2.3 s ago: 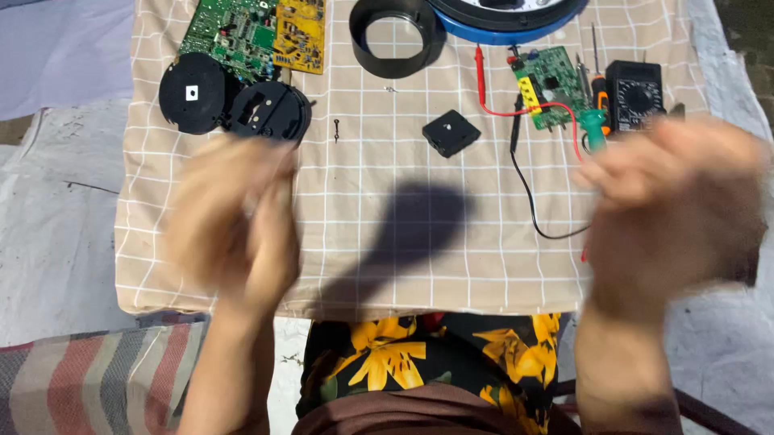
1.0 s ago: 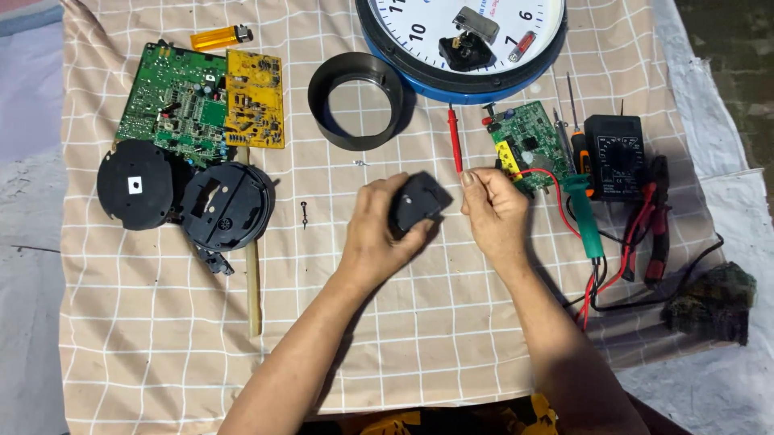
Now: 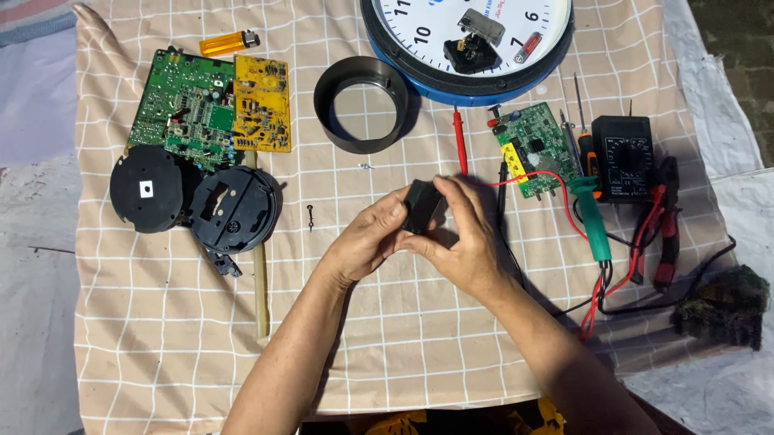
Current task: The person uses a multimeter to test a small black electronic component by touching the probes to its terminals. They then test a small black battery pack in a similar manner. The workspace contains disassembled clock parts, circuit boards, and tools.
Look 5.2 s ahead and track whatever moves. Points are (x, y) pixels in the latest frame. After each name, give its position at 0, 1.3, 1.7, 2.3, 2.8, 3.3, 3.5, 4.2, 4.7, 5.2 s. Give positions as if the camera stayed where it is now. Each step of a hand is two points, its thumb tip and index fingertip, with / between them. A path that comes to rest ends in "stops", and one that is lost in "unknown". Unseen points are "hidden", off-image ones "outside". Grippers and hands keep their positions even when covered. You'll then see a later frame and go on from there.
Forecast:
square black clock movement with battery: (420, 207) (398, 200) (413, 206) (420, 208) (420, 209) (419, 211) (418, 210) (424, 207) stops
left hand: (401, 207)/(422, 189) (365, 178)/(416, 194) (389, 193)/(426, 195) (421, 213)/(419, 193) (417, 211)/(418, 197) (415, 212)/(419, 201) (415, 212)/(417, 203) (411, 220)/(420, 200) (411, 213)/(420, 197) (406, 215)/(410, 180)
right hand: (402, 240)/(440, 179) (423, 224)/(443, 165) (408, 241)/(444, 181) (419, 230)/(432, 182) (419, 232)/(434, 186) (419, 233)/(429, 187) (420, 235)/(432, 188) (423, 232)/(441, 181) (420, 230)/(438, 183) (427, 222)/(439, 198)

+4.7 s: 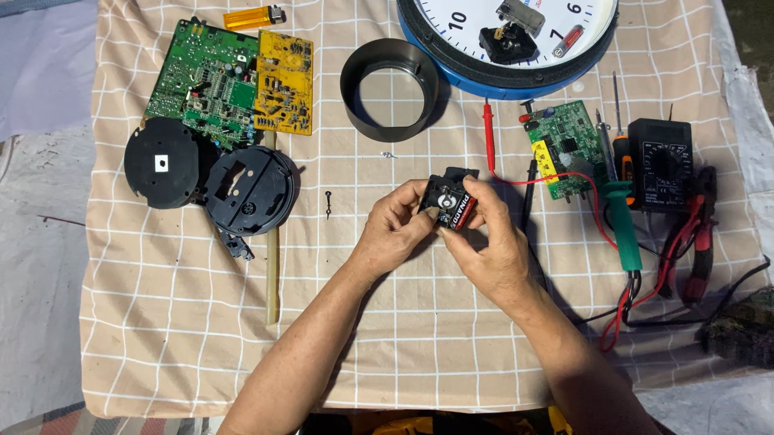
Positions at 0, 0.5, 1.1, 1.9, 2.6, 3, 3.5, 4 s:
square black clock movement with battery: (447, 202) (452, 202) (447, 207) (420, 174) (412, 174) (417, 174) (413, 177) (429, 193)
left hand: (435, 208)/(446, 192) (430, 209)/(437, 174) (435, 206)/(441, 207) (407, 174)/(411, 176) (395, 168)/(402, 177) (394, 171)/(405, 177) (388, 176)/(403, 184) (413, 186)/(411, 180)
right hand: (443, 226)/(467, 178) (451, 218)/(467, 194) (482, 205)/(478, 191) (488, 187)/(492, 171) (459, 263)/(446, 266) (677, 145)/(689, 136) (539, 190)/(544, 185) (551, 173)/(550, 167)

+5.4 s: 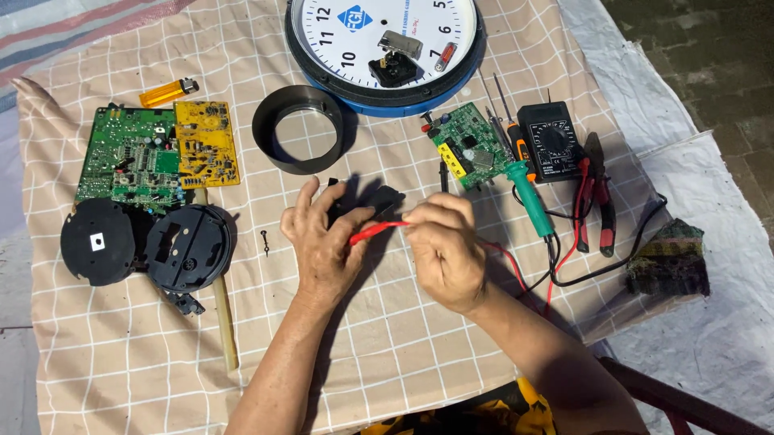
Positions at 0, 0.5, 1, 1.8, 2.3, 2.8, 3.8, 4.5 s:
square black clock movement with battery: (334, 197) (334, 197) (334, 197) (334, 197) (334, 197) (334, 197) (314, 201) (316, 202)
red multimeter probe: (374, 231) (376, 198) (406, 206) (609, 142) (600, 142) (605, 137) (440, 188) (439, 189)
left hand: (375, 224)/(369, 212) (360, 219)/(351, 215) (380, 230)/(368, 215) (306, 193)/(293, 169) (307, 204)/(302, 165) (297, 195)/(283, 171) (316, 222)/(313, 208) (381, 222)/(379, 199)
right hand: (413, 222)/(408, 234) (438, 194)/(437, 198) (401, 208)/(392, 197) (623, 126)/(613, 143) (604, 126)/(605, 143) (619, 126)/(609, 162) (432, 186)/(431, 187) (437, 187)/(434, 185)

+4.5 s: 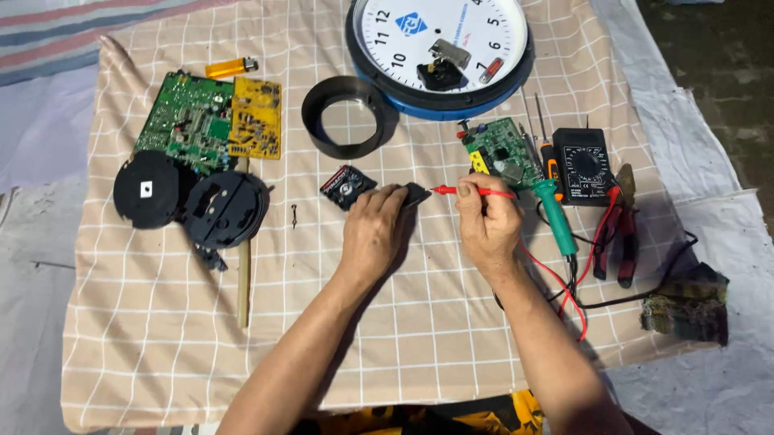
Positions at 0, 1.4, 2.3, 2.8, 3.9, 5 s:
red multimeter probe: (466, 191) (444, 197) (447, 196) (447, 197) (445, 200) (443, 203)
right hand: (464, 183)/(461, 182) (453, 188)/(446, 187) (460, 187)/(451, 186) (458, 188)/(451, 188) (455, 191)/(448, 191) (450, 194)/(444, 195)

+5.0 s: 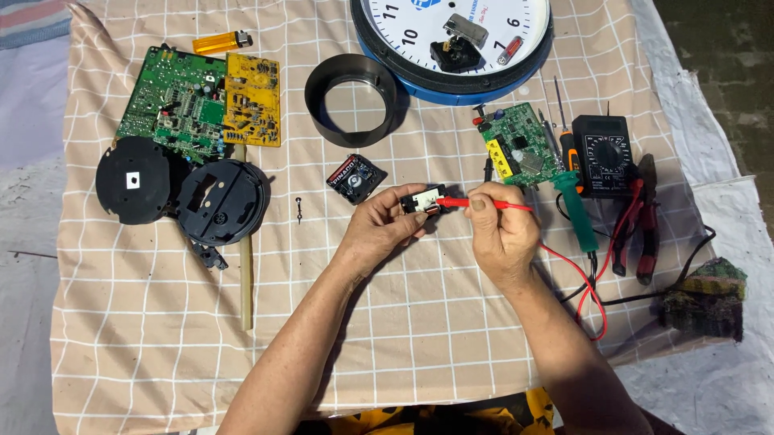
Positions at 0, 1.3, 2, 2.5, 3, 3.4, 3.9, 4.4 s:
right hand: (480, 194)/(472, 194) (466, 204)/(463, 202) (470, 196)/(465, 198) (473, 200)/(469, 201) (474, 193)/(472, 195) (476, 196)/(472, 198) (463, 199)/(460, 203) (473, 195)/(469, 196)

